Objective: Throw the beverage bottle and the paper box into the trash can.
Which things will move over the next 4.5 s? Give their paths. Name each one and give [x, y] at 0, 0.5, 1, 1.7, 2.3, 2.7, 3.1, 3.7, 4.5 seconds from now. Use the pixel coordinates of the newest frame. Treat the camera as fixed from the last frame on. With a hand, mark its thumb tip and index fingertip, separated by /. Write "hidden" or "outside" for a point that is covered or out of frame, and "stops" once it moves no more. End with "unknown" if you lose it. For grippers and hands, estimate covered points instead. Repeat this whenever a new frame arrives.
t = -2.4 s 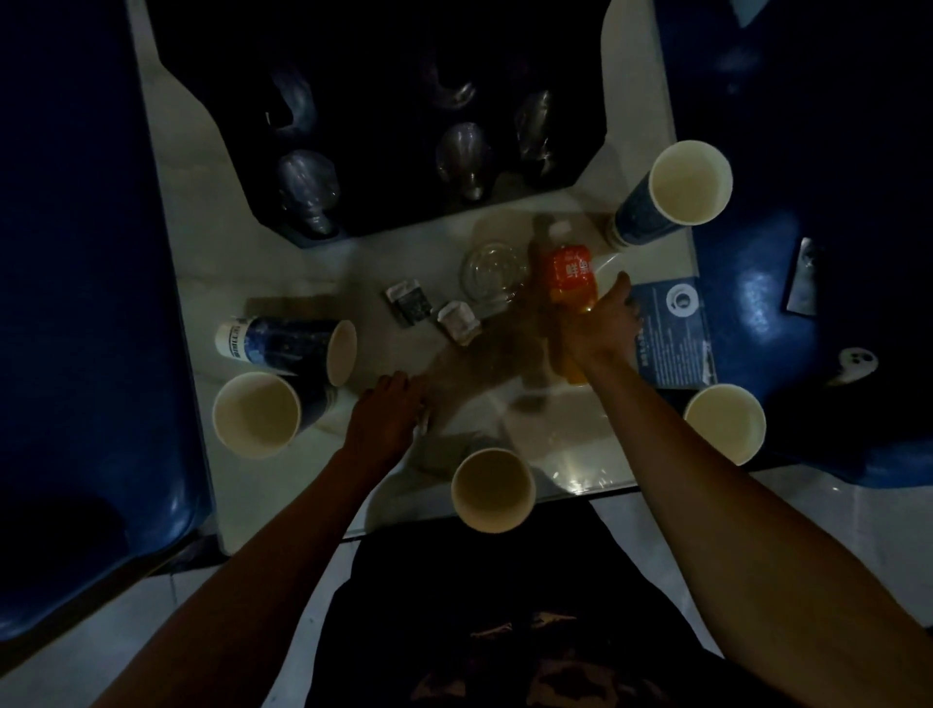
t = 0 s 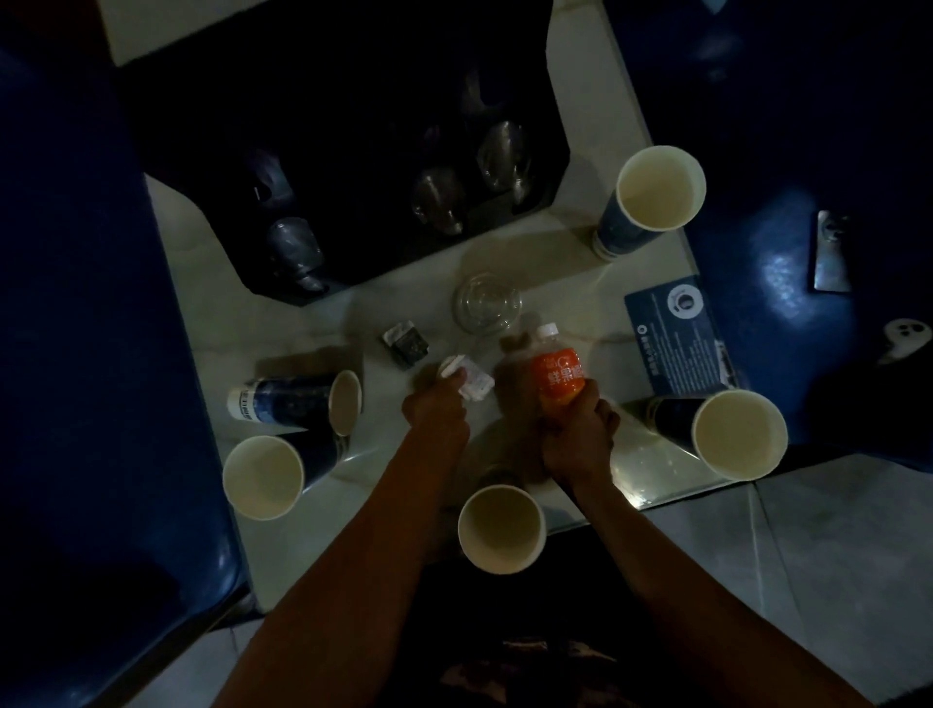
orange drink bottle: [560, 385] [551, 349] [552, 347] [560, 369] [583, 408] [570, 457] [593, 572] outside [793, 611]
small white paper box: [466, 378] [415, 342] [413, 344] [430, 361] [379, 503] [355, 541] [409, 600] [661, 698] [756, 556]
left hand: [466, 369]/[444, 386] [413, 335]/[404, 336] [419, 352]/[385, 321] [432, 359]/[432, 357] [371, 510]/[378, 501] [350, 540]/[361, 522] [420, 598]/[415, 593] [655, 685]/[668, 700] [753, 544]/[755, 536]
right hand: [543, 428]/[587, 381] [520, 385]/[577, 348] [520, 379]/[578, 346] [538, 412]/[586, 371] [575, 441]/[609, 409] [554, 489]/[599, 471] [568, 603]/[616, 586] outside [777, 613]/[804, 616]

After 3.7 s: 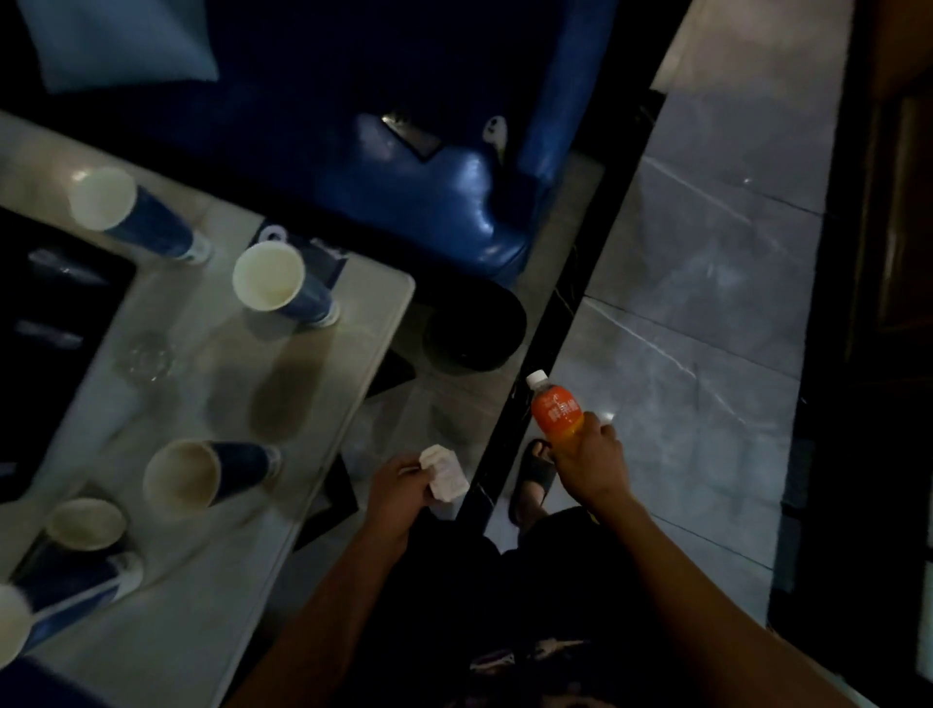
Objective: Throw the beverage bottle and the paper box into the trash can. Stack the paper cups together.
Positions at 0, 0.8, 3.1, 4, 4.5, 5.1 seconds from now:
orange drink bottle: [560, 419] [558, 375] [488, 330] [485, 338] stops
small white paper box: [443, 473] [498, 332] [482, 298] [478, 335] [478, 335] hidden
left hand: [437, 469]/[439, 468] [486, 328]/[485, 322] [481, 351]/[482, 324] [490, 407]/[482, 408] [428, 572]/[422, 574] [388, 679]/[402, 687]
right hand: [548, 448]/[579, 424] [548, 351]/[574, 336] [483, 338]/[499, 312] [596, 404]/[611, 377] [626, 512]/[635, 503] [572, 508]/[584, 519]

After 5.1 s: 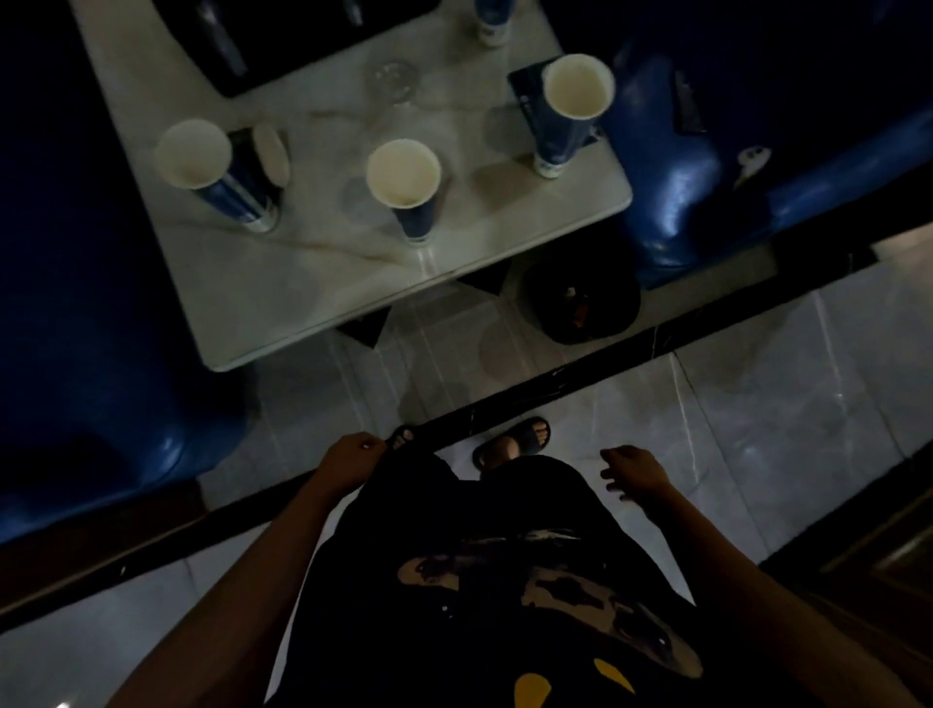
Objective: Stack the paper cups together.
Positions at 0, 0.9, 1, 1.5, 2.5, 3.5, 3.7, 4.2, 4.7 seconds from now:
blue paper cup: [257, 156] [257, 156] [257, 156] [257, 156] [234, 162] [86, 122] [40, 97] [30, 42] [57, 60]
blue paper cup: [407, 187] [407, 187] [407, 187] [407, 187] [409, 188] [407, 158] [394, 161] [345, 115] [297, 56]
left hand: [384, 445]/[384, 461] [278, 463]/[284, 475] [277, 449]/[285, 459] [116, 223]/[133, 228] [245, 170]/[263, 151] [107, 77]/[79, 54] [23, 7]/outside outside [41, 23]/outside
right hand: [604, 455]/[603, 471] [482, 349]/[483, 362] [483, 331]/[485, 344] [478, 265]/[482, 285] [342, 168]/[449, 170] [385, 137]/[434, 110] [382, 115]/[420, 111] [333, 72]/[360, 55] outside

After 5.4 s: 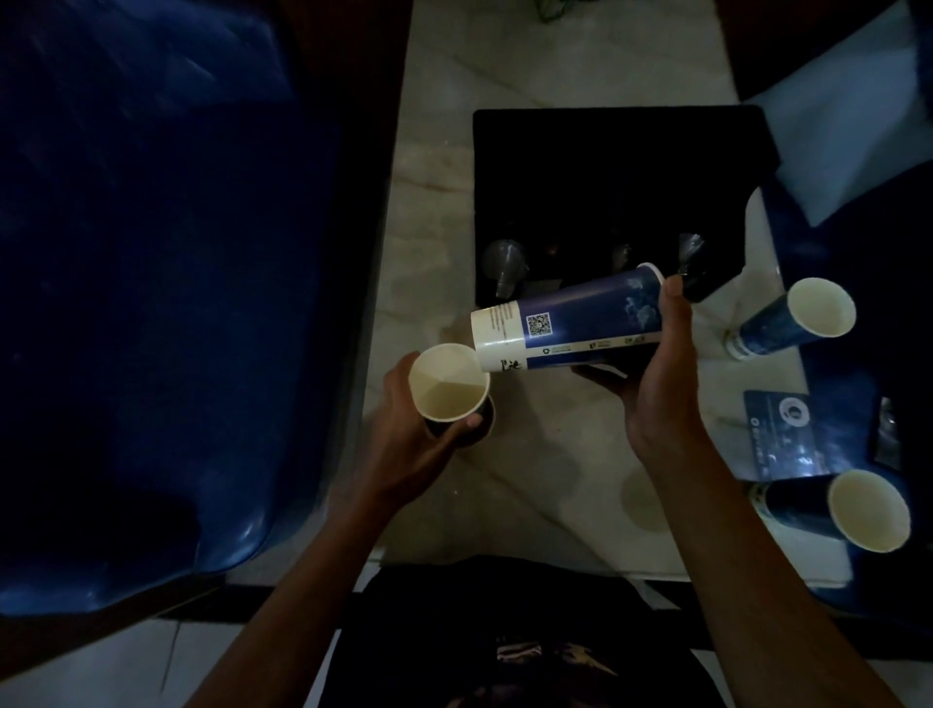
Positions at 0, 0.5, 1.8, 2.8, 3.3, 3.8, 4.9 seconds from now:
blue paper cup: [450, 391] [451, 410] hidden hidden hidden hidden hidden
blue paper cup: [469, 423] [451, 431] [479, 491] [471, 491] [489, 492] [496, 497] hidden
blue paper cup: [570, 321] [512, 356] [483, 475] [478, 473] [495, 476] [486, 489] hidden
left hand: [481, 416]/[437, 352] [478, 433]/[444, 382] [491, 515]/[460, 452] [506, 528]/[495, 486] [515, 510]/[501, 472] [514, 551]/[506, 530] [853, 349]/[865, 291]
right hand: [664, 288]/[631, 289] [525, 350]/[557, 293] [450, 509]/[481, 436] [460, 482]/[481, 458] [476, 484]/[496, 460] [512, 476]/[539, 416] [836, 518]/[896, 479]

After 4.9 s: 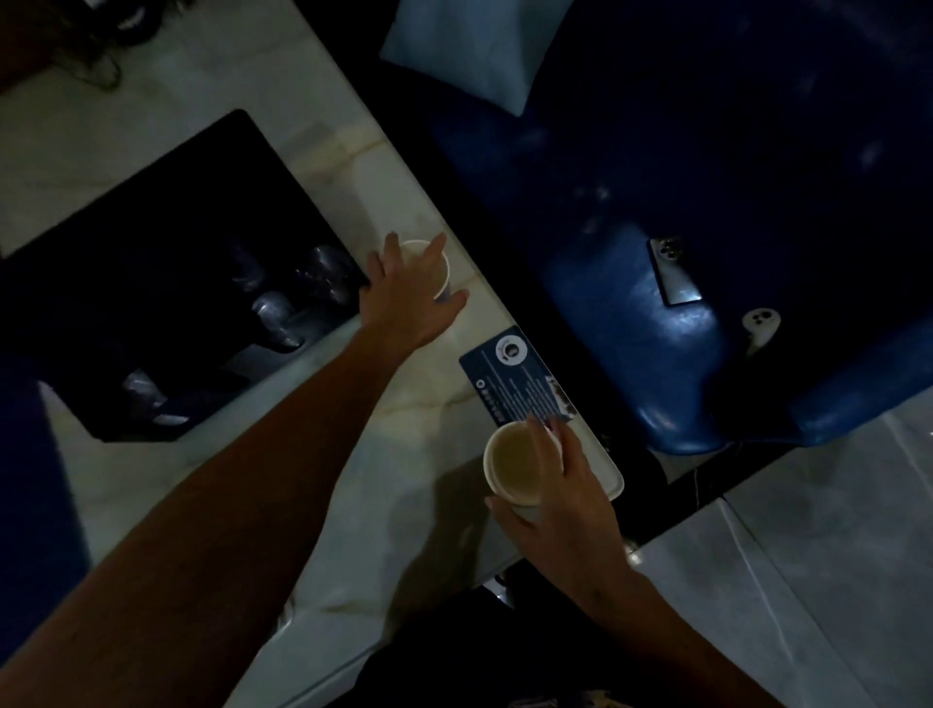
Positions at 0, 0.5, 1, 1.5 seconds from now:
blue paper cup: [421, 273] [380, 344] [92, 599] outside
blue paper cup: [523, 463] [504, 453] [359, 495] [284, 533]
left hand: [463, 298]/[441, 235] [413, 364]/[355, 307] [6, 661]/outside outside
right hand: [486, 501]/[533, 418] [473, 491]/[517, 411] [324, 553]/[344, 453] [242, 592]/[268, 496]

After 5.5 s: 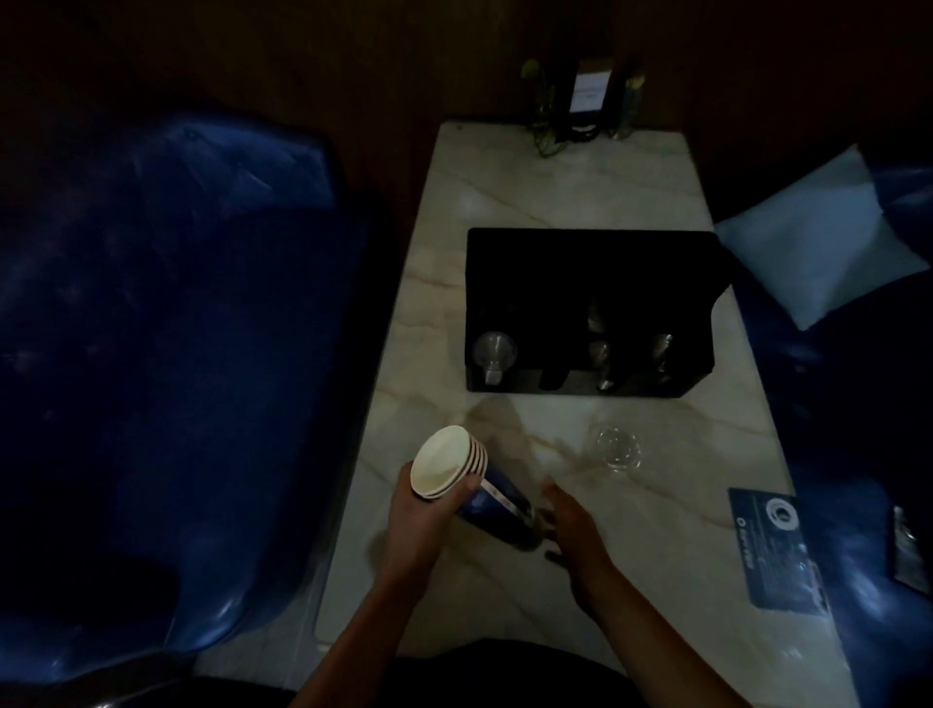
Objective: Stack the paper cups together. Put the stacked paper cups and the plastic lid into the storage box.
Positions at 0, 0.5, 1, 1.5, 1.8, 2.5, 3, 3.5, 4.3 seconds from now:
blue paper cup: [491, 501] [529, 479] [539, 428] [550, 254] [547, 218] [500, 271] [501, 290] [496, 284] [485, 279]
left hand: [480, 484]/[444, 458] [489, 490]/[461, 439] [504, 504]/[484, 431] [457, 422]/[435, 401] [458, 438]/[431, 402] stops
right hand: [542, 481]/[533, 489] [576, 478]/[562, 479] [584, 390]/[599, 369] [573, 201]/[598, 196] [558, 163]/[586, 158] [480, 245]/[499, 223] [488, 274]/[501, 259] [505, 290]/[503, 251] [589, 463]/[621, 424]

